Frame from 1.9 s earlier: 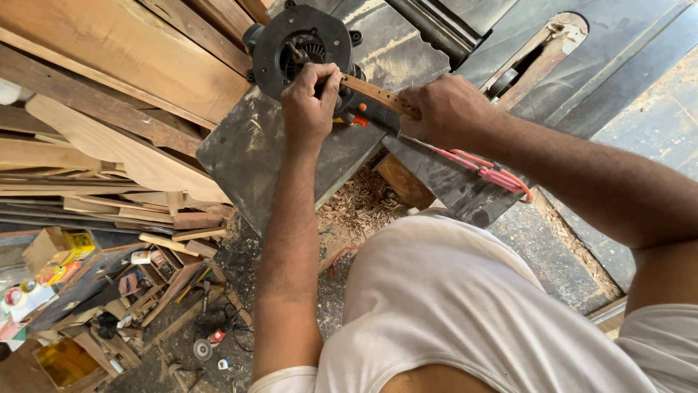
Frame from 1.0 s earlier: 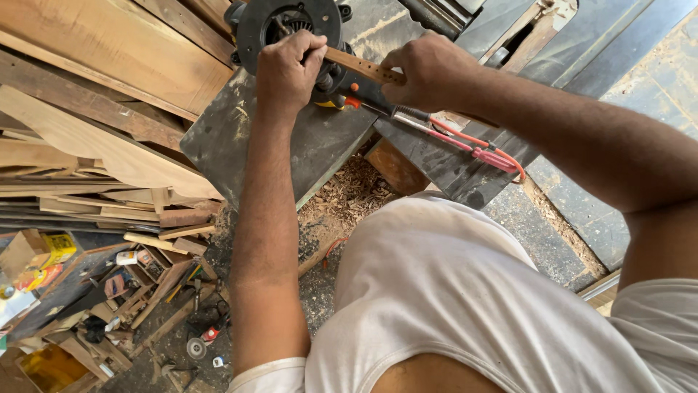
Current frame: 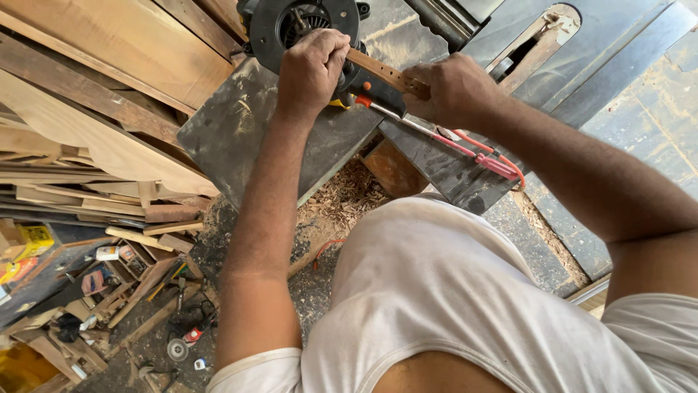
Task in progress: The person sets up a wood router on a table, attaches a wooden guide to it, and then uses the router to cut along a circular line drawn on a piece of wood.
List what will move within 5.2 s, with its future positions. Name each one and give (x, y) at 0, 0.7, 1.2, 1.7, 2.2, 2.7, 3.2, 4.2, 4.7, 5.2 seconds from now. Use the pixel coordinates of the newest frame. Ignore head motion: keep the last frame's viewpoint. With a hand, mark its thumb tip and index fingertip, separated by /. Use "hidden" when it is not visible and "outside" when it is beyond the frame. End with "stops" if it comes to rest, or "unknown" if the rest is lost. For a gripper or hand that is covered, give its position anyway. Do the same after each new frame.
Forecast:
wooden guide strip with holes: (410, 84) (413, 75) (412, 74) (416, 85) (425, 97) (417, 98) (416, 93) (412, 87) (412, 91) (408, 93)
left hand: (349, 43)/(344, 42) (348, 40)/(345, 38) (344, 41)/(342, 42) (350, 47)/(347, 51) (338, 78)/(341, 52) (336, 50)/(338, 41) (336, 56)/(338, 46) (334, 43)/(331, 39) (332, 49)/(328, 43) (336, 53)/(332, 46)
right hand: (407, 97)/(405, 78) (408, 87)/(411, 64) (407, 82)/(410, 62) (411, 97)/(412, 74) (396, 136)/(403, 130) (369, 169)/(364, 151) (338, 80)/(337, 63) (333, 79)/(333, 47) (419, 185)/(419, 178) (520, 138)/(522, 134)

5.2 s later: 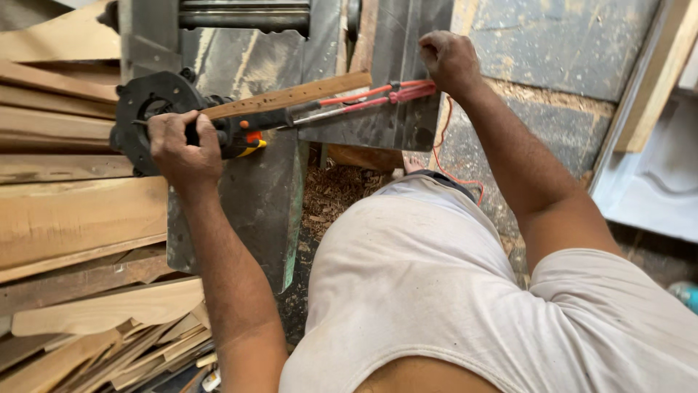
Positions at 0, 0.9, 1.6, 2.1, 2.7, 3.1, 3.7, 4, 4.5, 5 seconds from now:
black and yellow wood router: (174, 122) (180, 120) (181, 118) (180, 108) (181, 108) (183, 106) (178, 111) (180, 113) (179, 120) (193, 119)
wooden guide strip with holes: (286, 96) (290, 92) (291, 85) (289, 76) (293, 79) (296, 72) (292, 81) (291, 86) (293, 90) (292, 81)
long red-handled screwdriver: (362, 106) (362, 106) (362, 106) (362, 106) (362, 106) (362, 106) (362, 106) (362, 106) (356, 101) outside
left hand: (201, 117)/(194, 114) (227, 113)/(202, 107) (227, 115)/(204, 100) (224, 112)/(207, 89) (230, 103)/(197, 78) (228, 105)/(203, 86) (225, 115)/(210, 98) (225, 118)/(209, 104) (229, 120)/(206, 106) (233, 108)/(213, 102)
right hand: (419, 47)/(418, 42) (420, 44)/(423, 13) (427, 88)/(428, 63) (428, 130)/(429, 106) (409, 158)/(406, 137) (397, 163)/(393, 143) (408, 157)/(403, 141) (432, 58)/(432, 50) (399, 93)/(403, 84) outside

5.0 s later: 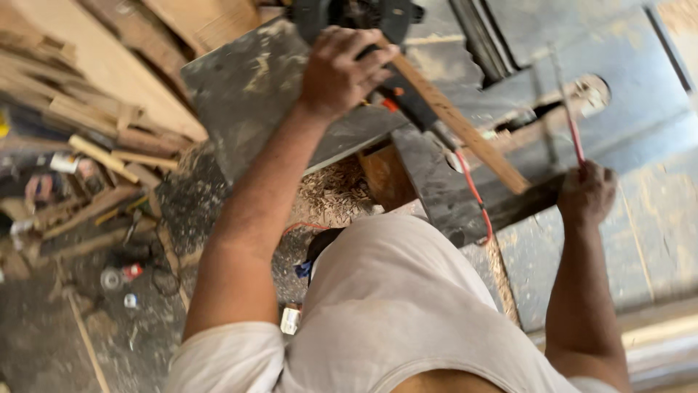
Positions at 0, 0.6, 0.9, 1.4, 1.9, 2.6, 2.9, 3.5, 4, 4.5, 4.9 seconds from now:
black and yellow wood router: (358, 31) (367, 29) (355, 37) (367, 61) (491, 104) (482, 112) (487, 113) (513, 106) stops
wooden guide strip with holes: (456, 118) (498, 64) (495, 68) (538, 21) (656, 157) (629, 176) (633, 178) (649, 159) (649, 159) hidden hidden
long red-handled screwdriver: (571, 118) (577, 135) (577, 135) (577, 135) (577, 135) (577, 135) (577, 135) (577, 135) (577, 135) hidden hidden
left hand: (393, 68)/(391, 49) (420, 44)/(418, 25) (403, 69)/(411, 37) (408, 33)/outside (555, 104)/(560, 92) (560, 124)/(556, 104) (567, 125)/(561, 106) (301, 73)/(317, 75) (195, 220)/(208, 210) (210, 115)/(218, 114) (279, 40)/(281, 33)
right hand: (576, 167)/(580, 161) (608, 145)/(646, 125) (553, 159)/(568, 148) (434, 194)/(438, 177) (466, 203)/(479, 189) (464, 187)/(472, 174) (457, 186)/(461, 175) (442, 189)/(446, 175) (338, 133)/(334, 122) (272, 73)/(271, 53) (262, 96)/(270, 72)

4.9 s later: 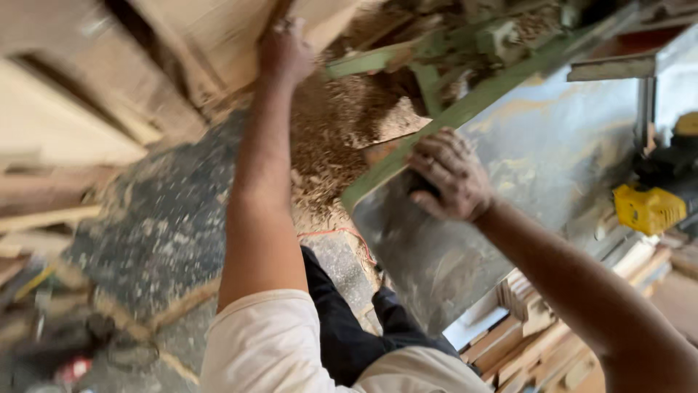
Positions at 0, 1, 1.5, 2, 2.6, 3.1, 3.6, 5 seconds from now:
wooden board with a drawn circle: (311, 22) (306, 71) (194, 317) outside (387, 207) (405, 180) (414, 177) (422, 194)
left hand: (304, 34)/(301, 17) (290, 103)/(277, 91) (176, 294)/(138, 301) unknown
right hand: (410, 195)/(409, 154) (389, 203)/(390, 164) (358, 138)/(355, 106) (347, 324)/(339, 277) (441, 251)/(442, 233) (441, 265)/(460, 247) (453, 277)/(473, 261) (492, 209)/(499, 199)

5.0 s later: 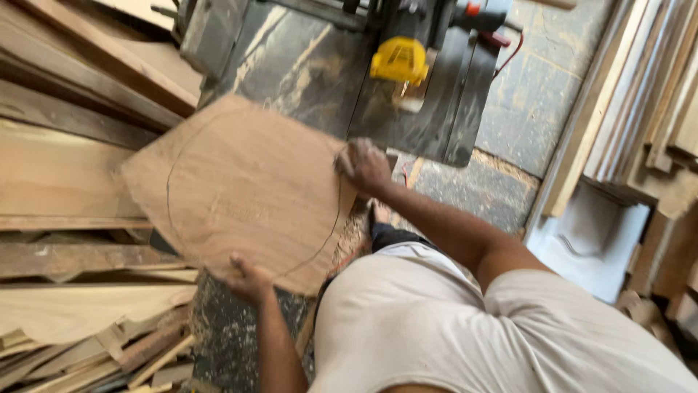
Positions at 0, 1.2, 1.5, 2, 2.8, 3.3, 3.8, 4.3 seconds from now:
black and yellow wood router: (408, 33) (408, 33) (396, 31) (392, 45) (391, 47) (371, 106) (353, 218) (345, 209)
wooden guide strip with holes: (551, 3) (551, 3) outside outside outside (531, 27) (485, 179) hidden
left hand: (235, 254)/(204, 270) (350, 60)/(340, 62) (351, 5)/(332, 15) (333, 20)/(319, 36) (332, 7)/(323, 9) (293, 59)/(280, 43) (286, 191)/(277, 176) (293, 170)/(283, 160)
right hand: (342, 154)/(352, 141) (428, 135)/(423, 125) (457, 66)/(467, 44) (435, 77)/(442, 55) (451, 81)/(444, 57) (437, 133)/(429, 105) (422, 233)/(411, 215) (411, 240)/(413, 240)

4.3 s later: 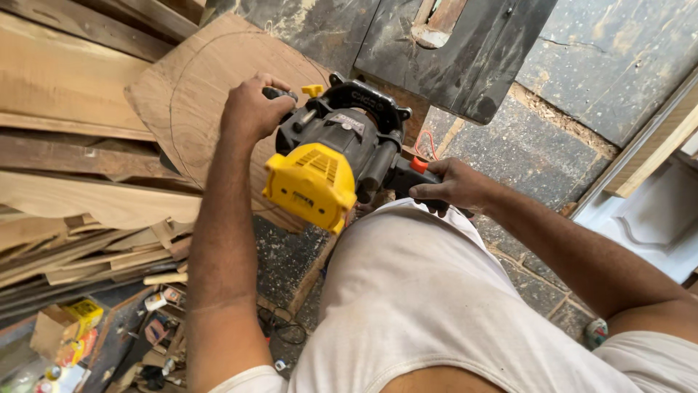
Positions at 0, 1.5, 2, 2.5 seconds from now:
black and yellow wood router: (336, 153) (405, 78) (393, 82) (383, 82)
left hand: (291, 102)/(284, 90) (363, 20)/(361, 30) (355, 17)/(350, 18) (341, 22)/(335, 15)
right hand: (412, 196)/(418, 196) (443, 120)/(474, 102) (417, 123)/(443, 108) (408, 133)/(423, 112)

